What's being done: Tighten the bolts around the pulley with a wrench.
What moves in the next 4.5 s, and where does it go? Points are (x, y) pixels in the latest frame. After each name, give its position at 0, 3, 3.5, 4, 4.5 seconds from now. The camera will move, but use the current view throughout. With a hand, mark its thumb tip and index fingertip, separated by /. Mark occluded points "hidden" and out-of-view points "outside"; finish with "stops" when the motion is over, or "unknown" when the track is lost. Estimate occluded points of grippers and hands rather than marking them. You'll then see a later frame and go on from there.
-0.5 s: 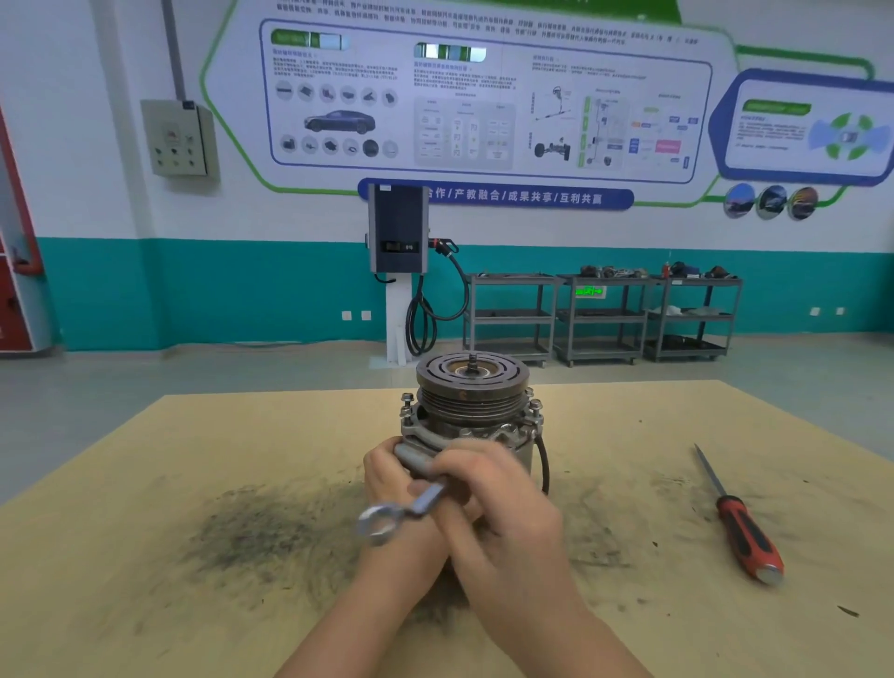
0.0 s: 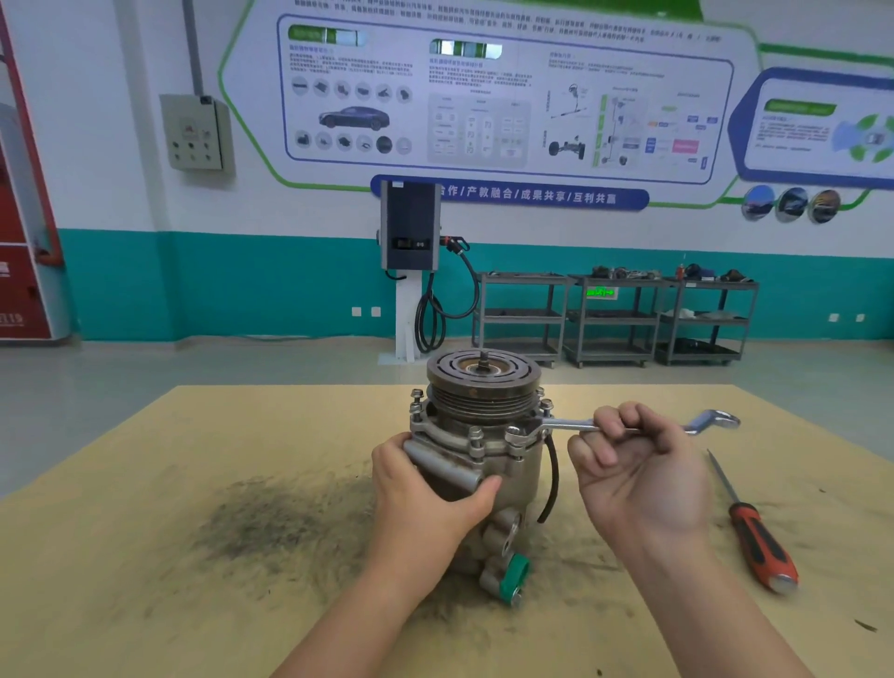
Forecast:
silver offset ring wrench: (622, 428) (644, 427) (630, 440) (510, 488) (614, 415)
left hand: (499, 491)/(425, 440) (494, 479)/(423, 429) (508, 484)/(416, 412) (482, 484)/(422, 425) (494, 481)/(419, 420)
right hand: (628, 411)/(633, 428) (639, 415)/(628, 410) (619, 420)/(616, 416) (484, 470)/(470, 453) (604, 404)/(596, 392)

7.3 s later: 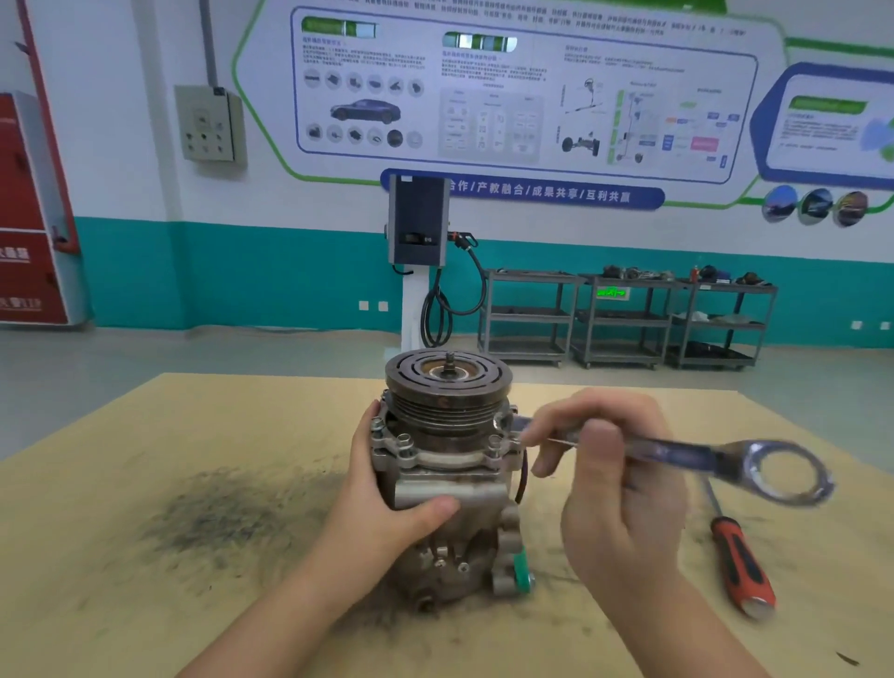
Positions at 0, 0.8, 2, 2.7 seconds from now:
silver offset ring wrench: (631, 446) (602, 412) (617, 414) (601, 393)
metal compressor with pulley: (447, 472) (446, 474) (443, 470) (452, 452)
left hand: (463, 517)/(391, 400) (460, 514)/(398, 410) (453, 493)/(399, 418) (459, 467)/(397, 405)
right hand: (578, 417)/(540, 424) (603, 389)/(596, 387) (605, 407)/(608, 395) (592, 394)/(592, 379)

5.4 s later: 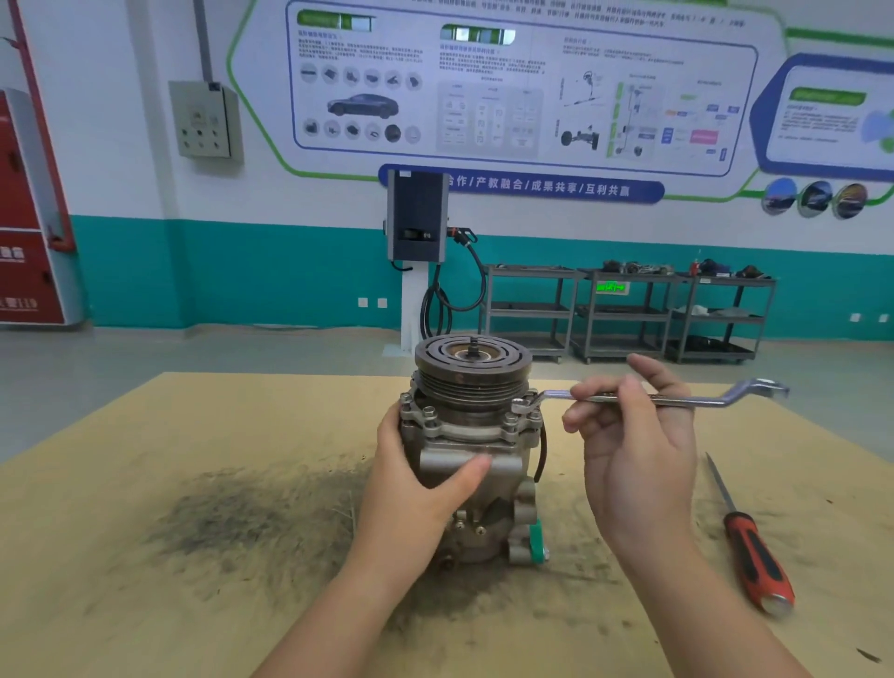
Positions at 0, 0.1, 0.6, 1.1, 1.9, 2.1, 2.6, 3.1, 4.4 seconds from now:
silver offset ring wrench: (643, 400) (640, 397) (630, 455) (575, 463) (602, 496) (514, 498) (637, 428) (628, 421) (595, 487)
right hand: (626, 383)/(632, 364) (616, 380)/(619, 363) (609, 422)/(605, 417) (533, 430)/(524, 425) (579, 431)/(553, 466) (476, 451)/(477, 469) (634, 388)/(607, 402) (630, 386)/(615, 395) (568, 423)/(561, 440)

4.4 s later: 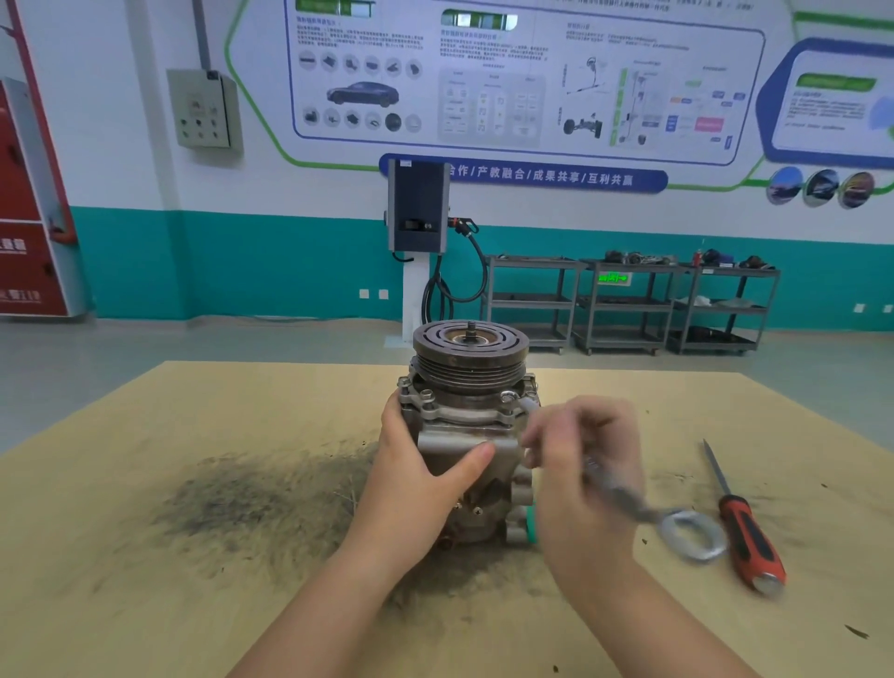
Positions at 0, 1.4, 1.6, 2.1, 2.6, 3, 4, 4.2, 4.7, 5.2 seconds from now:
silver offset ring wrench: (587, 464) (560, 446) (638, 395) (624, 430) (593, 428) (626, 382) (522, 460) (526, 473) (598, 467) (629, 421)
left hand: (497, 447)/(424, 376) (491, 443)/(419, 377) (491, 443)/(418, 374) (495, 453)/(419, 379) (500, 458)/(424, 387) (497, 454)/(408, 375) (516, 432)/(430, 374) (513, 412)/(395, 378) (537, 438)/(390, 374) (512, 441)/(410, 374)
right hand: (560, 402)/(554, 419) (533, 410)/(508, 411) (618, 374)/(604, 372) (601, 397)/(575, 397) (542, 397)/(523, 400) (599, 373)/(604, 358) (503, 411)/(480, 381) (508, 419)/(479, 407) (554, 422)/(546, 419) (583, 393)/(571, 384)

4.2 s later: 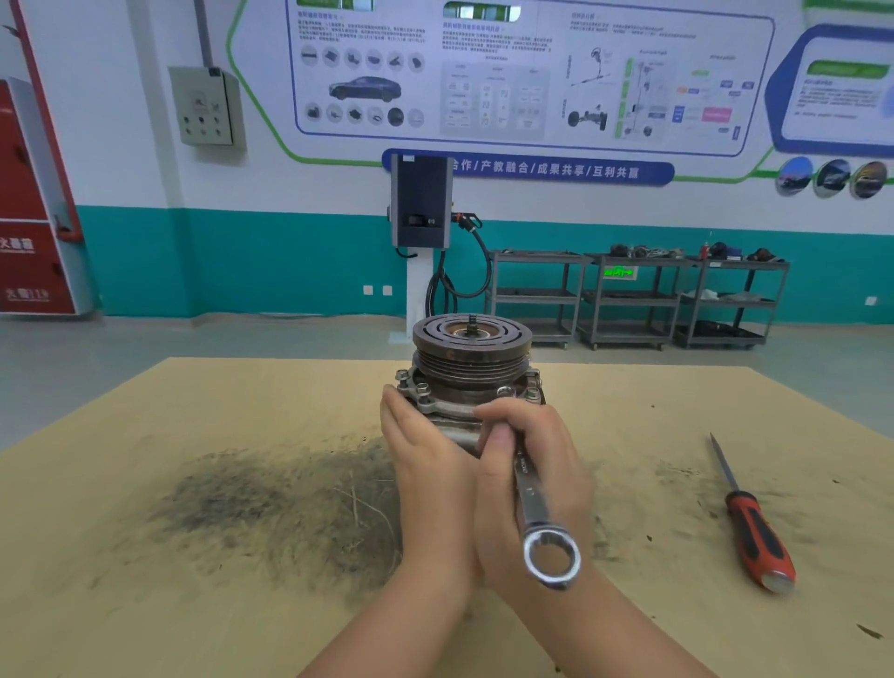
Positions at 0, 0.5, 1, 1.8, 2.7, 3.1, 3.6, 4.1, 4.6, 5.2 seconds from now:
silver offset ring wrench: (525, 470) (600, 464) (633, 416) (572, 459) (616, 400) (557, 414) (555, 414) (675, 378) (632, 389) (639, 426)
left hand: (512, 407)/(393, 372) (538, 433)/(388, 369) (512, 437)/(409, 368) (481, 432)/(402, 362) (478, 435)/(440, 356) (465, 445)/(423, 348) (459, 438)/(434, 361) (459, 435)/(431, 358) (402, 396)/(407, 363) (537, 455)/(384, 373)
right hand: (506, 414)/(477, 401) (555, 417)/(546, 414) (585, 387)/(572, 377) (529, 410)/(531, 400) (598, 354)/(571, 355) (490, 423)/(508, 353) (497, 417)/(507, 365) (712, 314)/(638, 354) (652, 329)/(613, 366) (625, 337)/(560, 404)

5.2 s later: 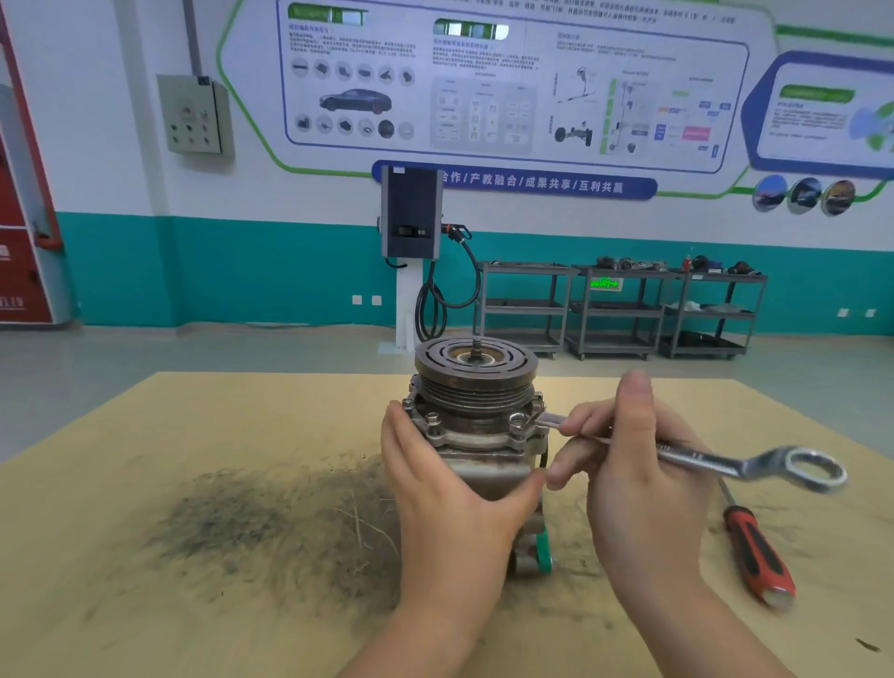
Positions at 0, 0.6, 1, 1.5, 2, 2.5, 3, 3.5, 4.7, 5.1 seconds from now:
silver offset ring wrench: (657, 450) (657, 443) (660, 388) (603, 478) (653, 439) (667, 445) (600, 489) (645, 467) (666, 446) (673, 392)
left hand: (547, 476)/(392, 393) (542, 469)/(413, 385) (548, 479)/(412, 383) (550, 483)/(419, 384) (542, 483)/(423, 382) (543, 485)/(433, 386) (541, 485)/(415, 382) (548, 480)/(425, 382) (539, 476)/(387, 394) (525, 474)/(398, 385)
right hand: (641, 363)/(577, 428) (650, 376)/(593, 422) (649, 356)/(622, 364) (566, 437)/(544, 439) (643, 403)/(621, 406) (631, 408)/(601, 417) (569, 451)/(559, 442) (622, 418)/(585, 436) (656, 414)/(620, 423) (684, 367)/(653, 379)

